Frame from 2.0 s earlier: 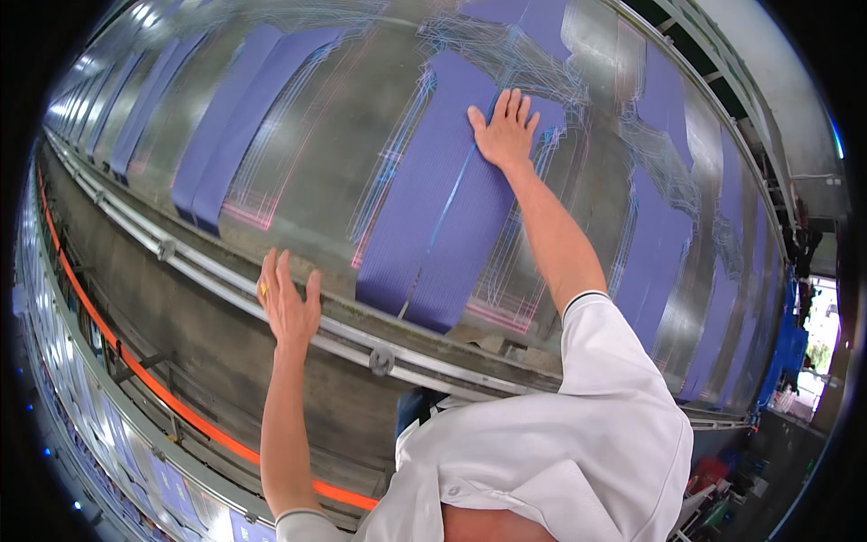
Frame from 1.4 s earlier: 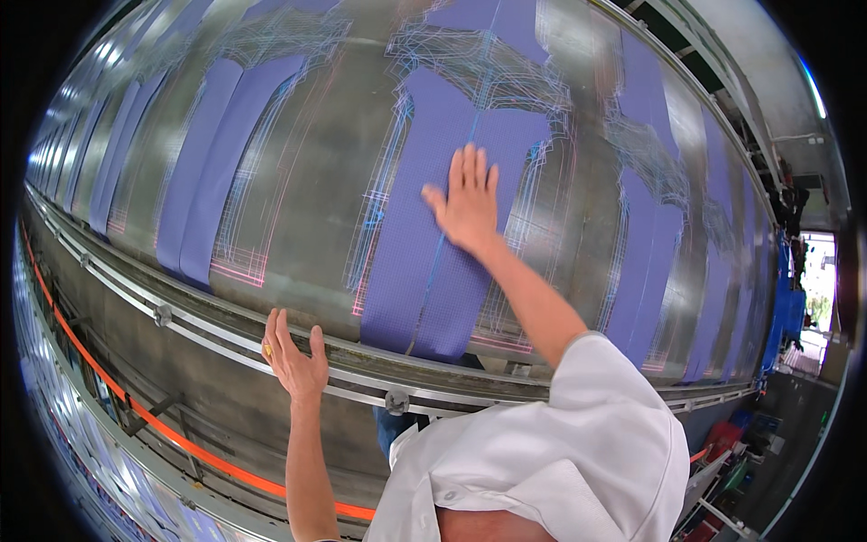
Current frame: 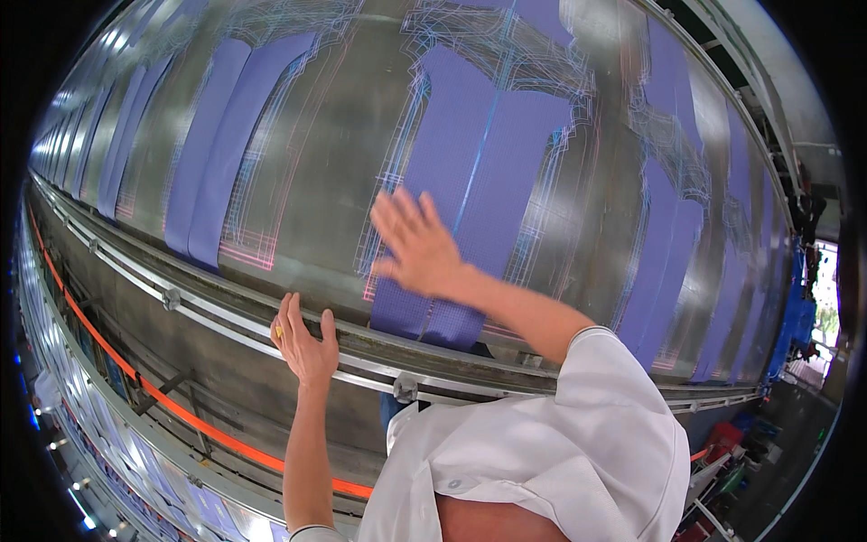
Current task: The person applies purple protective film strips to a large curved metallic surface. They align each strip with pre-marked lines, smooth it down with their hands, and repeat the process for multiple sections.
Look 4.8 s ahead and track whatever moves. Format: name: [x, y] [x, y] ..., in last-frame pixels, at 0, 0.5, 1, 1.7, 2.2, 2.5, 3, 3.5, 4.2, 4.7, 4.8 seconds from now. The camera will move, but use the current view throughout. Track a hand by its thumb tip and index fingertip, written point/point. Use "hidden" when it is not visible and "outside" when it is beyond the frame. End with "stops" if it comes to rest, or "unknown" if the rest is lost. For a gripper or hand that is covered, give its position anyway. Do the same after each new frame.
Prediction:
purple ribbed strip: [438, 169] [438, 169] [438, 169] [438, 169] [438, 169] [438, 169] [439, 222] [415, 210] outside [446, 174] [451, 183]
left hand: [325, 313]/[294, 293] [325, 320]/[296, 299] [323, 312]/[293, 292] [323, 314]/[294, 293] [323, 307]/[294, 289] [316, 306]/[292, 289] [387, 313]/[377, 305] [405, 308]/[397, 319] unknown

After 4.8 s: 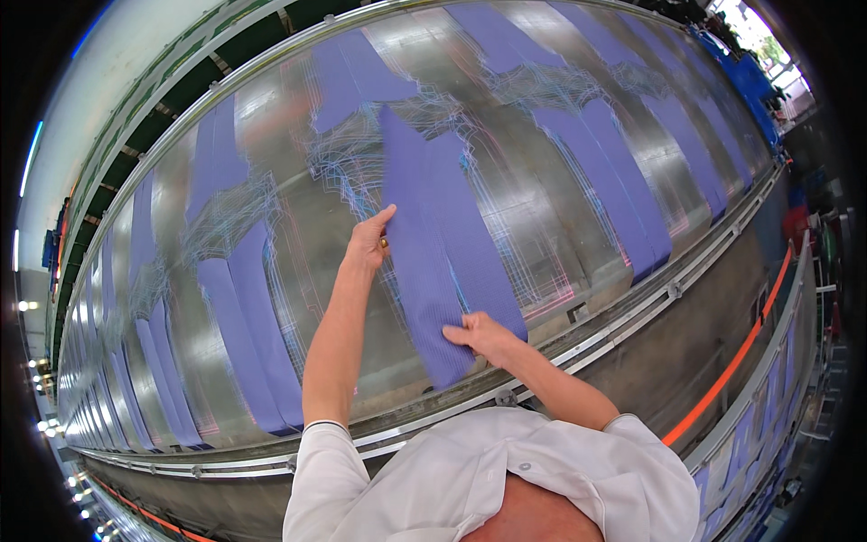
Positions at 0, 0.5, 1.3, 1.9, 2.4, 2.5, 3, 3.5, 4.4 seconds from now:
purple ribbed strip: [419, 251] [426, 276] [422, 273] [426, 275] [397, 263] [402, 266] [408, 270] [407, 267] [417, 274]
left hand: [393, 207]/[398, 214] [367, 178]/[346, 178] [381, 183]/[375, 178] [390, 185]/[391, 178] [347, 164]/[343, 168] [359, 168]/[355, 171] [386, 175]/[383, 174] [388, 174]/[383, 172] [394, 169]/[382, 166]
right hand: [443, 332]/[437, 337] [470, 378]/[473, 377] [473, 365]/[484, 371] [476, 369]/[488, 375] [464, 373]/[481, 381] [465, 367]/[479, 376] [466, 364]/[473, 375] [465, 362]/[471, 374] [477, 357]/[484, 370]

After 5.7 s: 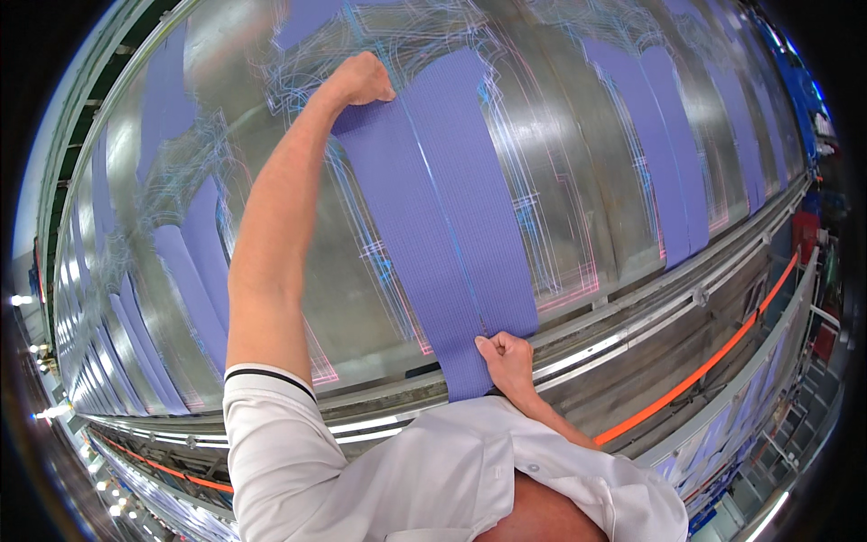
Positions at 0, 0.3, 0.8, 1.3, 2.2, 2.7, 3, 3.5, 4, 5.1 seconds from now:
purple ribbed strip: [408, 230] [413, 231] [414, 234] [405, 209] [390, 218] stops
left hand: [386, 97]/[378, 91] [386, 94]/[376, 89] [387, 101]/[376, 86] [475, 289]/[482, 234] [493, 365]/[517, 336] [490, 361]/[490, 345] [469, 372]/[460, 349] [473, 379]/[454, 363] [301, 422]/[283, 421] [275, 407]/[257, 399]
right hand: [481, 338]/[488, 353] [480, 338]/[487, 353] [477, 338]/[489, 355] [476, 348]/[494, 353] [354, 138]/[340, 101] [448, 282]/[423, 250] unknown

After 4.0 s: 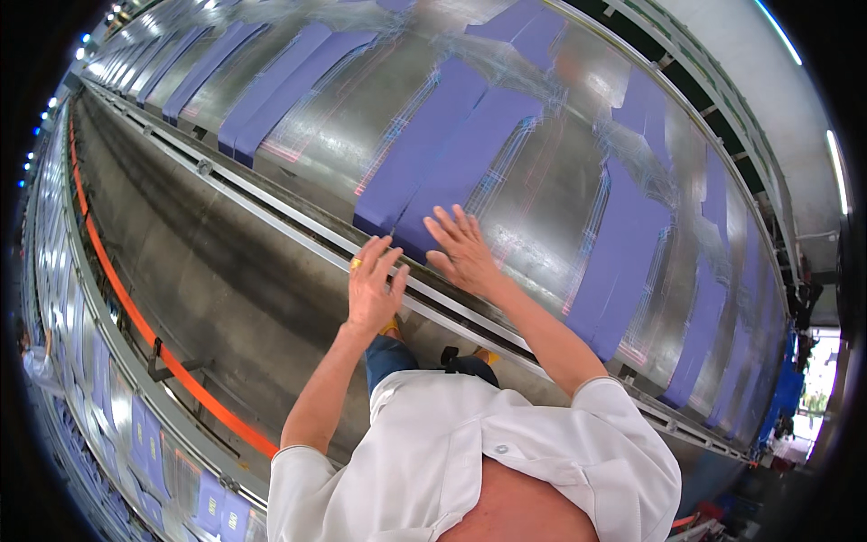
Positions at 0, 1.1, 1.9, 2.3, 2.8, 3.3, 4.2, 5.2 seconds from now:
left hand: [400, 270]/[398, 250] [362, 240]/[358, 217] [361, 237]/[358, 215] [363, 237]/[359, 215] [364, 234]/[360, 215] [360, 236]/[358, 217] [366, 227]/[362, 201] [206, 154]/[200, 138]
right hand: [431, 256]/[431, 221] [461, 92]/[470, 75] [447, 158]/[464, 132] [508, 114]/[528, 104] [422, 148]/[434, 120] [392, 184]/[393, 152] [371, 228]/[373, 192] [257, 133]/[260, 115]

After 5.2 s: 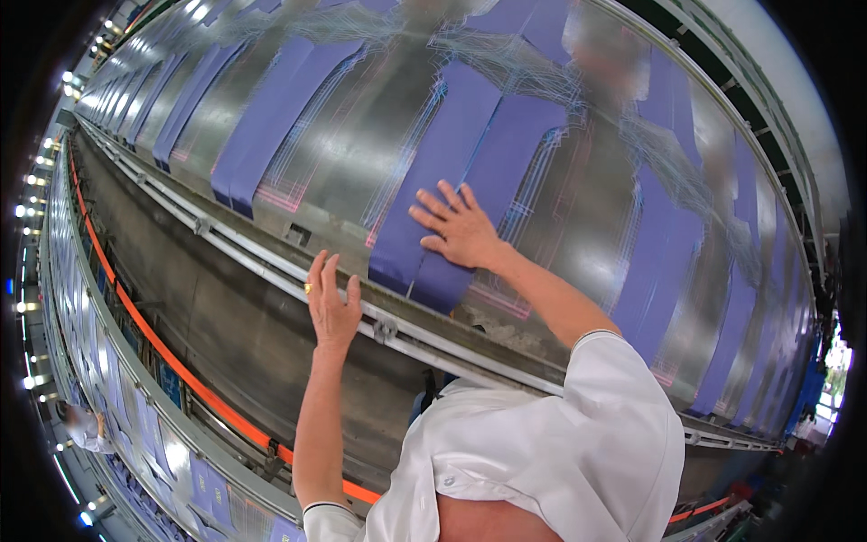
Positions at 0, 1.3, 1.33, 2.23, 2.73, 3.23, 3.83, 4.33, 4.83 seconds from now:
purple ribbed strip: [484, 196] [484, 196] [484, 196] [493, 189] [509, 201] [509, 207] [487, 212] stops
left hand: [351, 279]/[335, 256] [395, 287]/[388, 277] [408, 290]/[401, 282] [470, 233]/[459, 259] [494, 221]/[489, 253] [444, 283]/[433, 300] [426, 292]/[413, 307] stops
right hand: [422, 241]/[413, 207] [492, 178]/[508, 152] [502, 169]/[518, 147] [529, 210]/[519, 225] [539, 118]/[527, 125] [572, 111]/[574, 108] [539, 113]/[546, 114] stops

